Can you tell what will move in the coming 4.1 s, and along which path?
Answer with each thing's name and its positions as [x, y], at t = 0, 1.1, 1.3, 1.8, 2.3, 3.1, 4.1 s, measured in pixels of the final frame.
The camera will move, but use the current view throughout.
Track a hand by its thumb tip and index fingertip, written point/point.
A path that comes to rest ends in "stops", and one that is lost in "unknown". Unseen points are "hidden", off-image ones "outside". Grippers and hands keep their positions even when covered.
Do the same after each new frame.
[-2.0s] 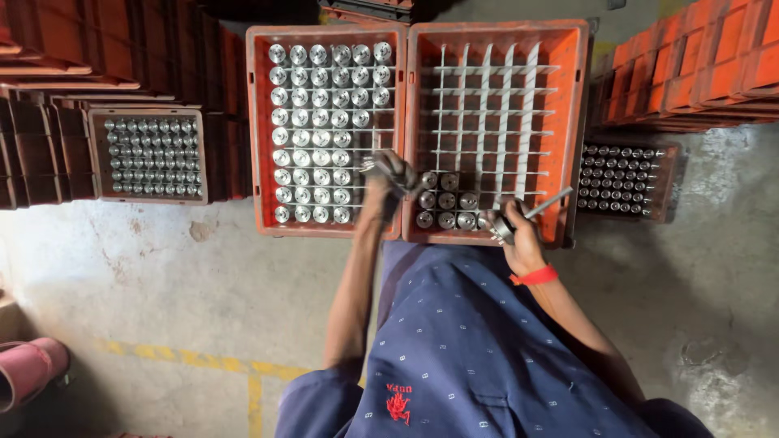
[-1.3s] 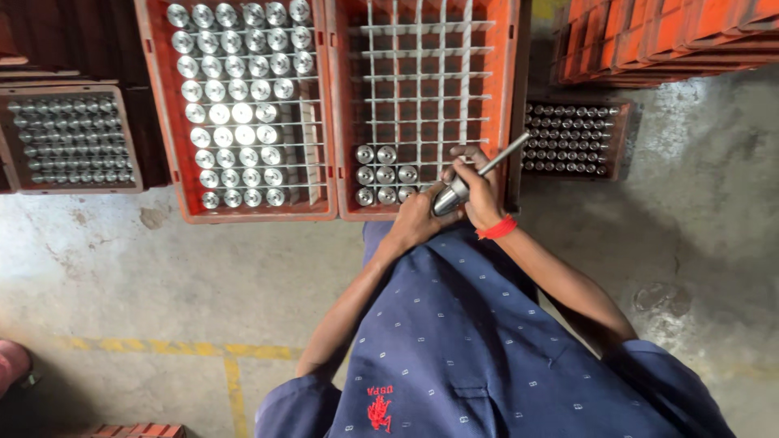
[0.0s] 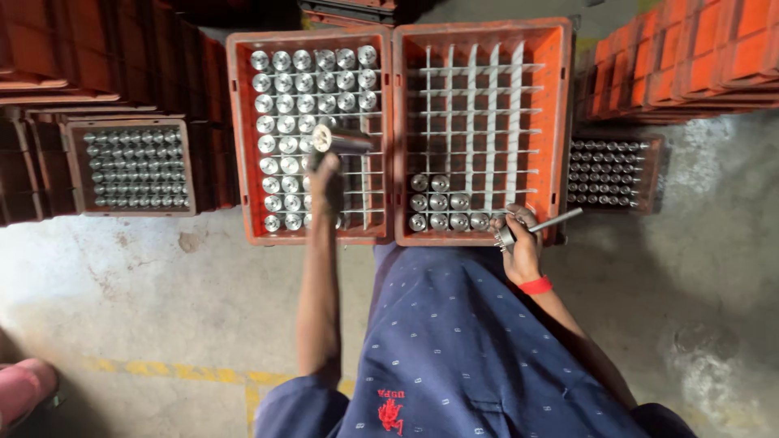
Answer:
metal gauge tool with rod handle: [533, 227] [577, 203] [568, 214] [545, 232] [523, 221] [557, 201] [547, 241]
shiny metal cylinder: [341, 140] [479, 211] stops
shiny metal cylinder: [346, 101] [346, 101] [346, 101] [345, 105] [402, 179] [489, 224] [501, 205]
left hand: [337, 156]/[335, 134] [460, 230]/[474, 200] [453, 238]/[464, 212] [361, 105]/[341, 84] [414, 168]/[412, 172] [483, 242]/[478, 211] [370, 106]/[352, 93]
right hand: [508, 215]/[508, 207] [550, 190]/[549, 183] [543, 201]/[543, 193] [524, 217]/[525, 209] [498, 214]/[497, 204] [530, 187]/[530, 179] [524, 226]/[525, 218]

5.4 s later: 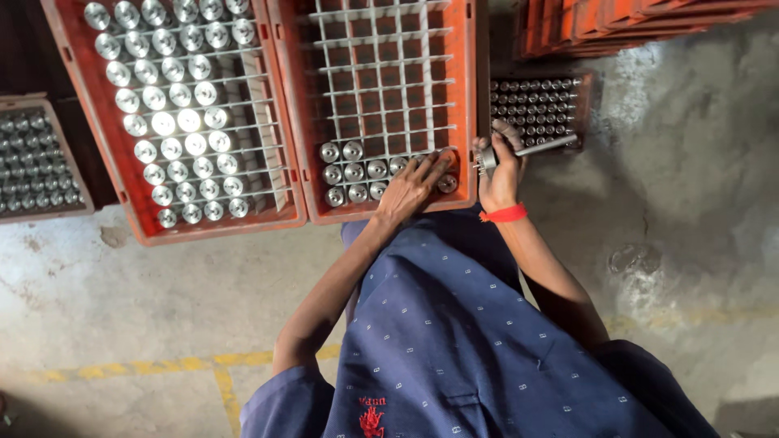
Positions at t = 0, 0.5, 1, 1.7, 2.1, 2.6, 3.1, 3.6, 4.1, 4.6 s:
metal gauge tool with rod handle: [519, 152] [513, 182] [489, 201] [431, 167] [477, 140] [487, 176] [484, 199] [447, 166] [442, 174] [511, 151]
shiny metal cylinder: [243, 32] [243, 32] [235, 28] [394, 196] [378, 172] [375, 143] stops
shiny metal cylinder: [217, 35] [217, 35] [217, 35] [217, 35] [217, 35] [217, 35] [223, 27] [349, 158] [407, 200] [400, 145]
left hand: [429, 187]/[447, 154] [285, 89]/[273, 54] [269, 39]/[237, 15] [409, 210]/[402, 192] [393, 186]/[372, 153] [318, 137]/[318, 119] [258, 31]/[227, 9] [376, 161]/[365, 143] [420, 213]/[411, 190] [387, 176]/[407, 146]
right hand: [494, 137]/[496, 127] [493, 164]/[491, 154] [468, 186]/[468, 177] [397, 158]/[393, 151] [447, 128]/[445, 119] [464, 164]/[464, 153] [465, 183]/[464, 175] [419, 155]/[417, 145] [410, 167]/[404, 162] [485, 136]/[484, 126]

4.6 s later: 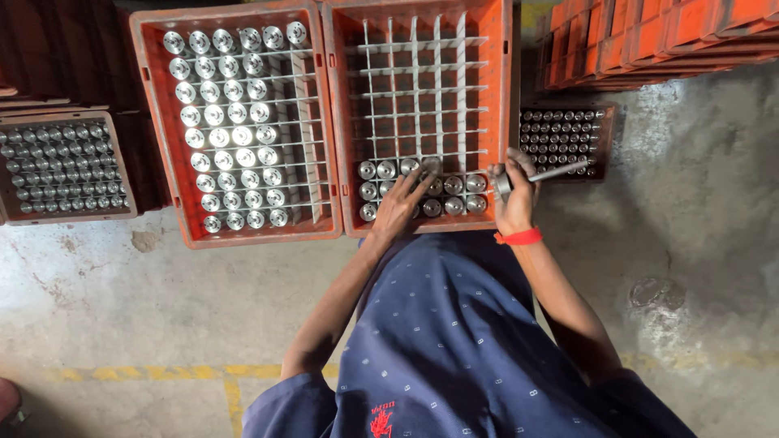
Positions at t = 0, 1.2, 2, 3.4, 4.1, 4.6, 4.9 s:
metal gauge tool with rod handle: [533, 178] [507, 205] [475, 179] [533, 238] [459, 197] [555, 172] [543, 194]
shiny metal cylinder: [296, 33] [312, 97] [438, 212] [449, 162] stops
shiny metal cylinder: [273, 38] [273, 38] [273, 38] [256, 49] [426, 221] [471, 164] [472, 160]
left hand: [412, 196]/[433, 169] [326, 92]/[306, 63] [452, 224]/[437, 207] [287, 61]/[258, 35] [442, 232]/[430, 217] [447, 188]/[469, 158] [412, 213]/[419, 189]
right hand: [509, 163]/[508, 154] [482, 194]/[481, 185] [448, 172]/[444, 165] [512, 220]/[511, 209] [427, 187]/[420, 182] [531, 155]/[530, 146] [520, 179]/[519, 169]

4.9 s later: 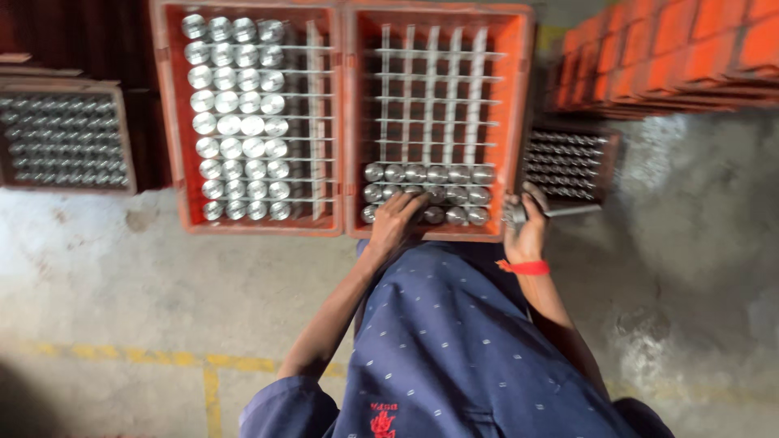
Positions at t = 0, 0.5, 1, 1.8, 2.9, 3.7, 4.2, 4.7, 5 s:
metal gauge tool with rod handle: [548, 213] [499, 208] [464, 198] [519, 186] [477, 215] [479, 209] [488, 201] [539, 194] [521, 210]
shiny metal cylinder: [279, 190] [281, 187] [326, 190] [407, 191] [367, 155] stops
shiny metal cylinder: [280, 211] [280, 211] [280, 211] [280, 211] [260, 215] [441, 228] [452, 223] [394, 150] [393, 148]
left hand: [415, 220]/[425, 196] [303, 187]/[288, 181] [355, 191]/[349, 182] [416, 204]/[397, 173] [276, 224]/[262, 211] [447, 243]/[441, 227] [458, 241]/[452, 223] [391, 175]/[401, 142] [307, 184]/[303, 157]
right hand: [526, 196]/[526, 187] [477, 195]/[475, 187] [436, 188]/[434, 179] [492, 173]/[489, 163] [453, 204]/[449, 196] [450, 195]/[445, 191] [462, 190]/[457, 184] [515, 177]/[515, 168] [498, 193]/[496, 185]

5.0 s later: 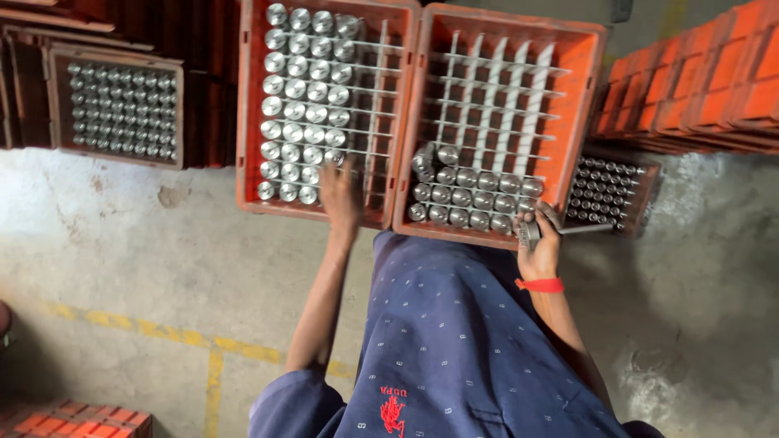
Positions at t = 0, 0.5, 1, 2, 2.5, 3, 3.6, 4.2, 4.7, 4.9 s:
metal gauge tool with rod handle: [560, 231] [526, 219] [517, 202] [560, 222] [533, 220] [511, 205] [548, 206] [568, 223] [531, 219] [531, 232]
shiny metal cylinder: [335, 157] [322, 171] [464, 230] [469, 157] stops
shiny metal cylinder: [336, 137] [336, 137] [336, 137] [336, 137] [335, 140] [437, 217] [478, 224] [491, 159] stops
shiny metal cylinder: [340, 117] [340, 117] [340, 117] [340, 117] [340, 117] [340, 117] [340, 117] [340, 117] [336, 113] [322, 130]
left hand: [350, 181]/[351, 154] [336, 181]/[318, 169] [470, 239]/[463, 219] [402, 170]/[407, 153] [341, 149]/[324, 132] [447, 226]/[442, 205] [484, 243]/[471, 211] [419, 177]/[432, 163] [354, 115]/[333, 97] [340, 142]/[319, 125]
right hand: [538, 212]/[537, 204] [502, 205]/[500, 196] [488, 189]/[486, 181] [539, 206]/[540, 198] [511, 207]/[510, 198] [483, 193]/[482, 183] [520, 192]/[519, 184] [545, 207]/[545, 200] [510, 207]/[509, 199] [508, 217]/[507, 209]

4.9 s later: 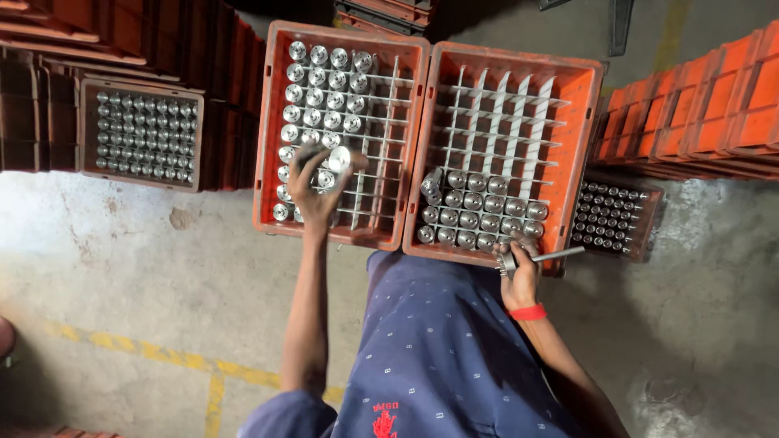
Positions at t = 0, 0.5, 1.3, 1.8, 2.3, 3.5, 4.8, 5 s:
metal gauge tool with rod handle: [537, 258] [514, 229] [632, 257] [601, 266] [604, 256] [532, 240] [600, 242] [575, 260]
shiny metal cylinder: [337, 159] [468, 254] [508, 192] [517, 189] stops
shiny metal cylinder: [352, 123] [352, 123] [352, 123] [352, 123] [352, 123] [403, 184] [531, 191] [531, 191]
left hand: [351, 170]/[332, 154] [473, 265]/[464, 252] [468, 213]/[490, 189] [380, 193]/[393, 172] [360, 197]/[350, 173] [429, 181]/[421, 182] [498, 214]/[515, 191] [417, 173]/[419, 155]
right hand: [514, 243]/[512, 235] [486, 217]/[484, 210] [607, 238]/[607, 229] [577, 251]/[575, 243] [578, 242]/[576, 233] [507, 231]/[504, 219] [576, 225]/[576, 217] [578, 242]/[576, 232]

